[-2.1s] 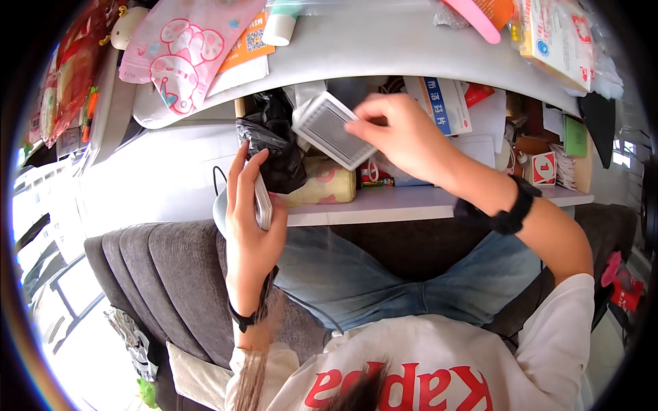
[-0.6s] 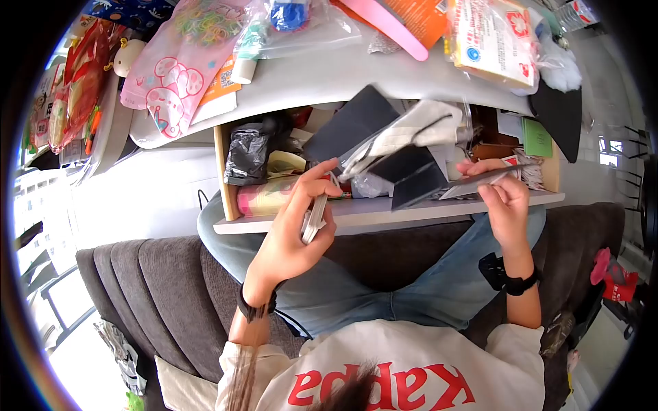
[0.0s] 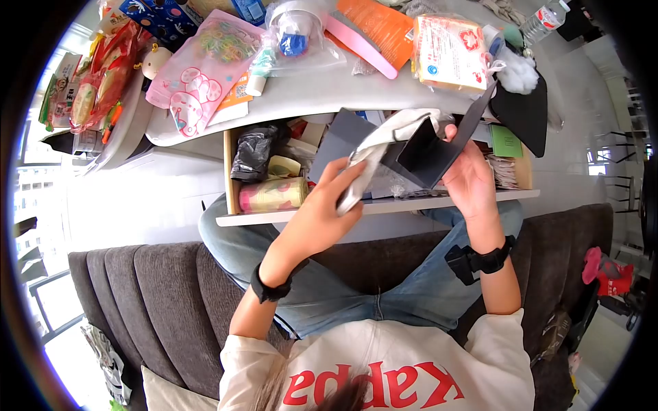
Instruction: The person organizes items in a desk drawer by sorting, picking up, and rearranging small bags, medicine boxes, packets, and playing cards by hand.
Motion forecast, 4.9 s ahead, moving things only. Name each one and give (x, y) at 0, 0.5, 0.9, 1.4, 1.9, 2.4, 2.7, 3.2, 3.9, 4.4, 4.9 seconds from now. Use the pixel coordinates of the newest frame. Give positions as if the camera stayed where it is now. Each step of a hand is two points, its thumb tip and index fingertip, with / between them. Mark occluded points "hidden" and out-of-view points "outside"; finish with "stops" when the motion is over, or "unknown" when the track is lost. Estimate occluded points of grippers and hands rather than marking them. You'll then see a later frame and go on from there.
deck of playing cards: (350, 197) (295, 200) (294, 76) (233, 174) (228, 167) (235, 170) (255, 182) (273, 188) (258, 196) (246, 195) (225, 193)
gray-backed playing card: hidden hidden hidden (331, 149) (368, 180) (300, 183) (300, 185) (336, 157) (332, 178) (303, 204) (323, 192)
folded black cardboard: (427, 152) (537, 92) (405, 23) (388, 33) stops
white face mask in clear wrapper: (393, 134) (342, 138) (352, 13) (340, 57) stops
black plastic bag roll: (254, 152) (254, 152) (254, 152) (254, 152) (254, 152) (263, 149) (281, 149) (324, 151) (365, 138) (373, 141) (373, 141)
crumpled clear plastic wrapper: (391, 185) (391, 185) (391, 185) (329, 157) (364, 158) (378, 163) (387, 166) (403, 172) stops
left hand: (355, 206)/(365, 167) (309, 209)/(308, 170) (314, 60)/(325, 47) (245, 169)/(254, 134) (228, 172)/(246, 141) (243, 177)/(250, 151) (260, 190)/(273, 166) (273, 197)/(276, 170) (259, 203)/(257, 179) (248, 202)/(248, 175) (230, 198)/(233, 170)
right hand: (475, 141)/(456, 127) (609, 101)/(598, 66) outside (358, 146)/(358, 139) (379, 175)/(384, 174) (315, 172)/(316, 167) (308, 175)/(311, 172) (350, 149)/(354, 143) (334, 171)/(337, 169) (296, 198)/(303, 199) (316, 186)/(324, 192)

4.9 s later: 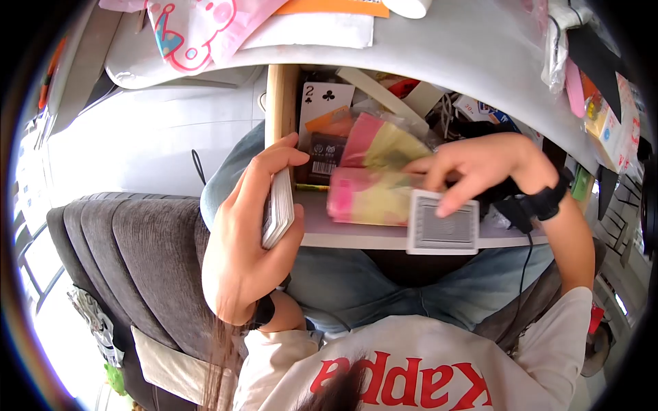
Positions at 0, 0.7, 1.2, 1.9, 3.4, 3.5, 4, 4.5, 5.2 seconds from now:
deck of playing cards: (278, 208) (385, 241) (306, 298) (310, 302) (397, 296) (400, 299) (401, 296) (397, 291) (395, 292)
gray-backed playing card: (443, 223) (424, 188) (327, 184) (492, 234) (474, 265) (480, 260) (493, 251) (494, 251) (495, 238)
yellow and pink bag roll: (375, 196) (421, 213) stops
flat dark box with holographic label: (327, 156) (327, 156) (308, 173) (429, 271) (444, 255) (447, 253) (446, 246) (441, 232) (434, 227)
clear bag with orange contents: (334, 121) (334, 121) (329, 121) (348, 123) stops
left hand: (285, 215)/(294, 158) (377, 264)/(384, 212) (311, 304)/(333, 259) (334, 318)/(349, 272) (417, 276)/(375, 232) (421, 278)/(381, 236) (418, 274)/(383, 240) (412, 271)/(378, 235) (409, 269)/(373, 236)
right hand: (442, 216)/(436, 213) (438, 174)/(429, 163) (341, 179)/(336, 171) (463, 276)/(458, 268) (479, 263)/(482, 239) (484, 260)/(488, 235) (504, 251)/(503, 231) (514, 255)/(508, 235) (515, 244)/(509, 222)

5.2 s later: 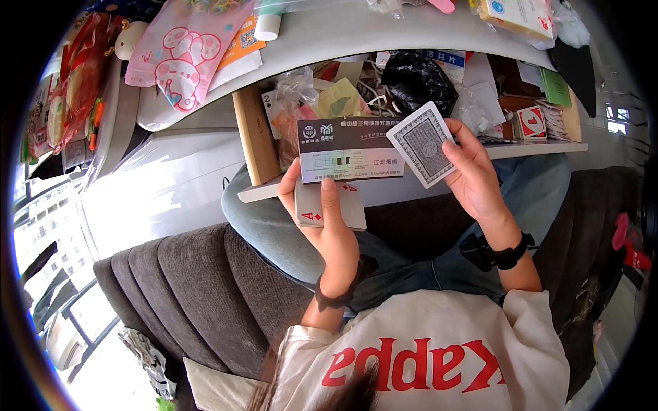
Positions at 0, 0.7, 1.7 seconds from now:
deck of playing cards: (330, 206) (340, 206) (294, 205)
gray-backed playing card: (426, 144) (398, 160) (370, 144)
flat dark box with holographic label: (352, 149) (375, 154) (322, 74)
left hand: (326, 177)/(297, 163) (348, 182)/(322, 163) (306, 214)/(294, 165)
right hand: (448, 140)/(435, 126) (415, 155)/(419, 140) (384, 134)/(384, 95)

